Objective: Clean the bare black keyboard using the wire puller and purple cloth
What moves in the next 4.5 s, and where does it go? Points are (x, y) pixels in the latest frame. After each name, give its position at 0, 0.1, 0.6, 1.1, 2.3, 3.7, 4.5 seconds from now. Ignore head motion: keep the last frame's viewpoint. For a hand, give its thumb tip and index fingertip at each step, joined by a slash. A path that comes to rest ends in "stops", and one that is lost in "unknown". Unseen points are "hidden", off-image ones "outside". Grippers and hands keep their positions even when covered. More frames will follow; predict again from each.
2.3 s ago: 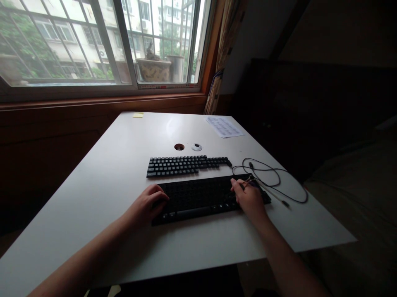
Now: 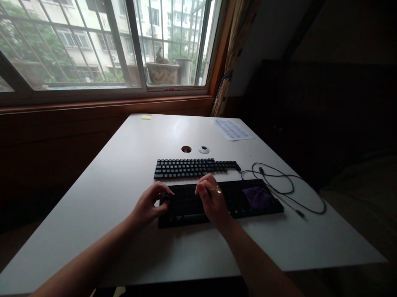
wire keycap puller: (209, 190) (199, 195) (193, 206) (195, 206) (195, 205) hidden (218, 184)
long black keycap: (165, 196) (166, 197) (173, 198) (177, 200) (176, 193) (212, 177) (212, 176)
left hand: (169, 201)/(170, 195) (170, 201)/(168, 195) (171, 204)/(172, 198) (170, 204)/(178, 197) (169, 199)/(170, 195) (171, 200)/(176, 197) (170, 200)/(176, 198)
right hand: (199, 186)/(197, 195) (192, 191)/(188, 195) (182, 203)/(179, 196) (184, 202)/(182, 196) (186, 198)/(181, 189) (216, 178)/(213, 175) (215, 182)/(210, 178)

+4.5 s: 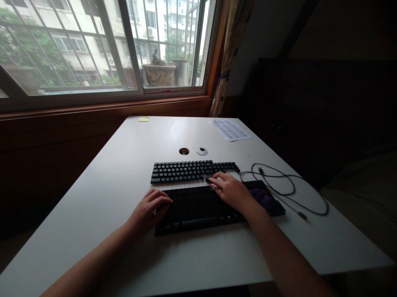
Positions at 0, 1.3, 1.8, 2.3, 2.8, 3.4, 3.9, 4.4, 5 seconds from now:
wire keycap puller: (216, 186) (214, 186) (214, 185) (213, 185) (213, 185) (215, 185) (261, 179) (263, 201) (273, 201)
purple cloth: (262, 197) (262, 197) (262, 197) (262, 197) (262, 197) (262, 197) (262, 197) (256, 200) (271, 196)
right hand: (214, 185)/(208, 181) (212, 185)/(208, 177) (212, 185)/(207, 177) (212, 185)/(207, 177) (212, 185)/(207, 177) (214, 184)/(208, 175) (257, 177)/(248, 181) (258, 199)/(255, 192) unknown

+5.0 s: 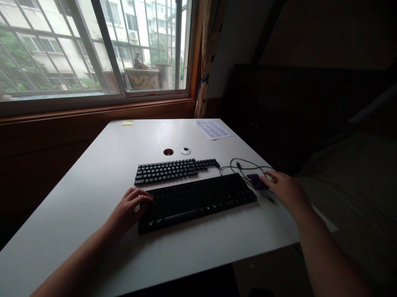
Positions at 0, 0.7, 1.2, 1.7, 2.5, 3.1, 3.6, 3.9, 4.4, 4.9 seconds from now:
wire keycap puller: (244, 190) (253, 189) (241, 190) (243, 191) (194, 181) (197, 183) (197, 191) (199, 196) (199, 197) (211, 174)
purple cloth: (240, 185) (253, 181) stops
small black keycap: hidden hidden hidden (229, 197) (180, 188) (180, 189) (183, 187) (182, 191) (183, 194) (203, 173)
left hand: (148, 203)/(152, 202) (148, 203)/(153, 202) (148, 203)/(153, 202) (147, 203)/(153, 201) (183, 194)/(180, 184) (179, 192)/(175, 188) (179, 194)/(181, 188) (180, 196)/(179, 191) (183, 199)/(179, 194) (181, 195)/(182, 193)

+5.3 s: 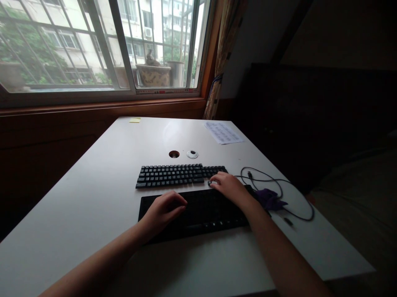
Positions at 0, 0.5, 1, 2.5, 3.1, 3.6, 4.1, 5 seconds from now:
right hand: (212, 184)/(211, 183) (216, 184)/(211, 181) (214, 185)/(208, 180) (207, 183)/(206, 174) (212, 181)/(210, 174) (212, 182)/(209, 174) (212, 185)/(207, 179) (212, 184)/(207, 179)

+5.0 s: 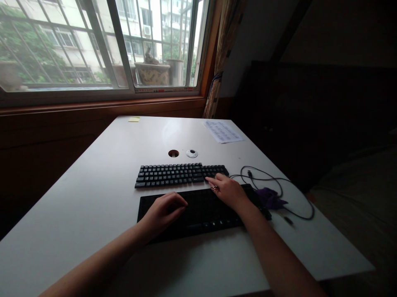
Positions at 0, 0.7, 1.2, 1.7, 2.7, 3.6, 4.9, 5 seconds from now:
wire keycap puller: (216, 187) (245, 190) (274, 192) (270, 203) (252, 198) (203, 197) (203, 204) (204, 205)
small black keycap: hidden hidden hidden hidden (232, 203) (184, 203) (181, 209) (181, 209)
left hand: (184, 208)/(187, 207) (184, 209)/(187, 208) (185, 213)/(189, 212) (186, 218)/(190, 218) (185, 217)/(190, 215) (182, 209)/(181, 203) (183, 208)/(180, 207) (182, 208)/(179, 208)
right hand: (212, 184)/(206, 178) (227, 174)/(220, 168) (269, 192)/(260, 193) (263, 201)/(258, 202) (258, 191)/(250, 193) (211, 190)/(204, 192) (212, 197)/(204, 198) (212, 199)/(204, 199)

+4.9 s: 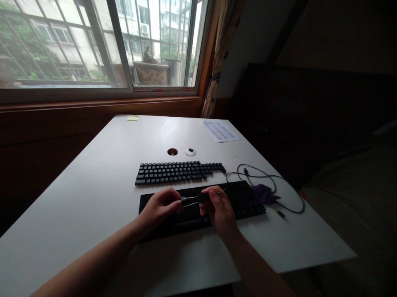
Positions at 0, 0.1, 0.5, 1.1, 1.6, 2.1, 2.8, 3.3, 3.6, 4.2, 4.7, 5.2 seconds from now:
wire keycap puller: (203, 198) (203, 199) (204, 203) (216, 199) (203, 209) (216, 192) (216, 181) (219, 183) stops
small black keycap: (182, 203) (181, 203) (182, 205) (180, 209) (186, 207) (204, 188) (211, 179) (212, 179) (211, 178) stops
left hand: (183, 202)/(180, 202) (183, 202)/(180, 203) (183, 205)/(181, 205) (179, 209)/(178, 208) (181, 209)/(181, 207) (187, 210)/(190, 206) (188, 213)/(190, 213) stops
right hand: (211, 191)/(204, 192) (211, 193)/(204, 194) (213, 202)/(205, 201) (226, 190)/(218, 196) (189, 212)/(188, 202) (205, 191)/(202, 187) (214, 180)/(209, 177) (216, 183)/(212, 179) (214, 184)/(211, 177) (211, 186)/(211, 176) stops

